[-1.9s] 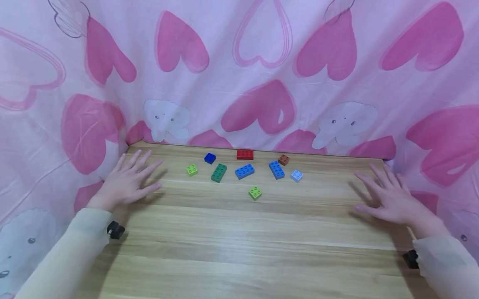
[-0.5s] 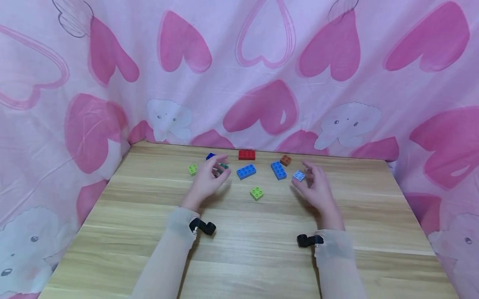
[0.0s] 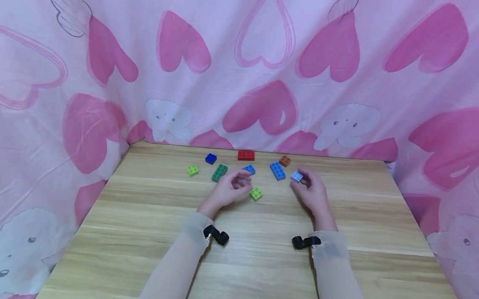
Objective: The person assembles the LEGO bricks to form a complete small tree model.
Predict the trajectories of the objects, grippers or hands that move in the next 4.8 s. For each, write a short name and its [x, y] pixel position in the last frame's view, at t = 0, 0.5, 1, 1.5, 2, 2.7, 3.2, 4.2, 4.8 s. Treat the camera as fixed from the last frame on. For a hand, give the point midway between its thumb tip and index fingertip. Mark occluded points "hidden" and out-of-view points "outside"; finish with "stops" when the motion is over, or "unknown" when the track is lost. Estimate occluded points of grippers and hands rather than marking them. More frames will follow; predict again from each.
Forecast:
lime green square brick: [257, 194] [256, 193] [256, 191] [255, 187] [254, 185] [256, 183] [255, 184] [256, 187] hidden
light blue square brick: [297, 176] [294, 177] [292, 177] [289, 180] [280, 182] [269, 181] [263, 178] [257, 180] [258, 180]
left hand: [252, 181] [258, 195] [255, 193] [253, 187] stops
right hand: [298, 175] [295, 177] [294, 178] [290, 181] [282, 184] [269, 180] [263, 178] [259, 181] [258, 181]

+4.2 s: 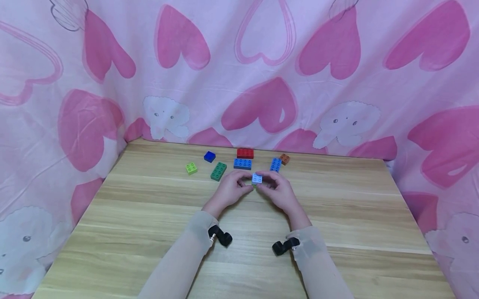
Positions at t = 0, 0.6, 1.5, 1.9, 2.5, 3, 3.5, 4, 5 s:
left hand: [254, 182] [254, 182] [253, 183] [253, 183] [253, 181] [242, 166] [194, 151] [183, 157] [190, 165]

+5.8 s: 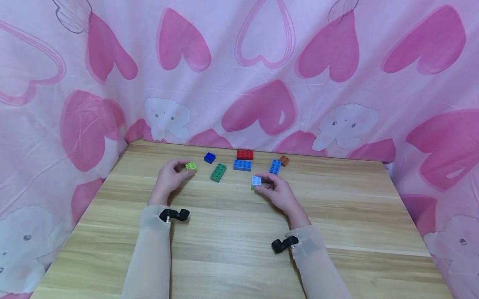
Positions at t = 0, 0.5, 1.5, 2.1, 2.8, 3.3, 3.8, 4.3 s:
lime green square brick: [191, 166] [196, 161] [227, 165] [238, 169] [253, 176] stops
left hand: [190, 166] [196, 162] [228, 166] [239, 170] [254, 177] [257, 176] stops

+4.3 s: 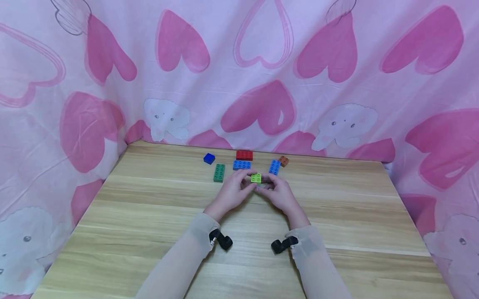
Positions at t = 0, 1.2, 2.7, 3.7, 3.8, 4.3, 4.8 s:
right hand: [257, 183] [257, 183] [258, 184] [274, 176] [281, 172] [294, 164] [286, 159]

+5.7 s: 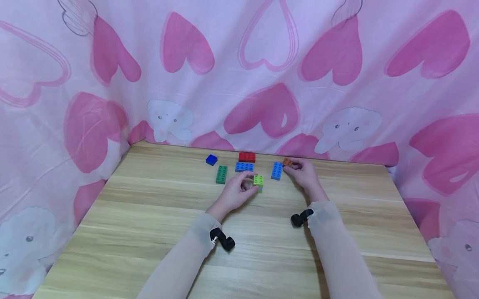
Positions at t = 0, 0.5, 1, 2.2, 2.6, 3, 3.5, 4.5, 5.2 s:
orange-brown square brick: [287, 163] [289, 163] [289, 161] [274, 164] [269, 169] [265, 171] [261, 174] stops
right hand: [287, 163] [289, 163] [289, 163] [276, 166] [270, 171] [265, 173] [261, 175] stops

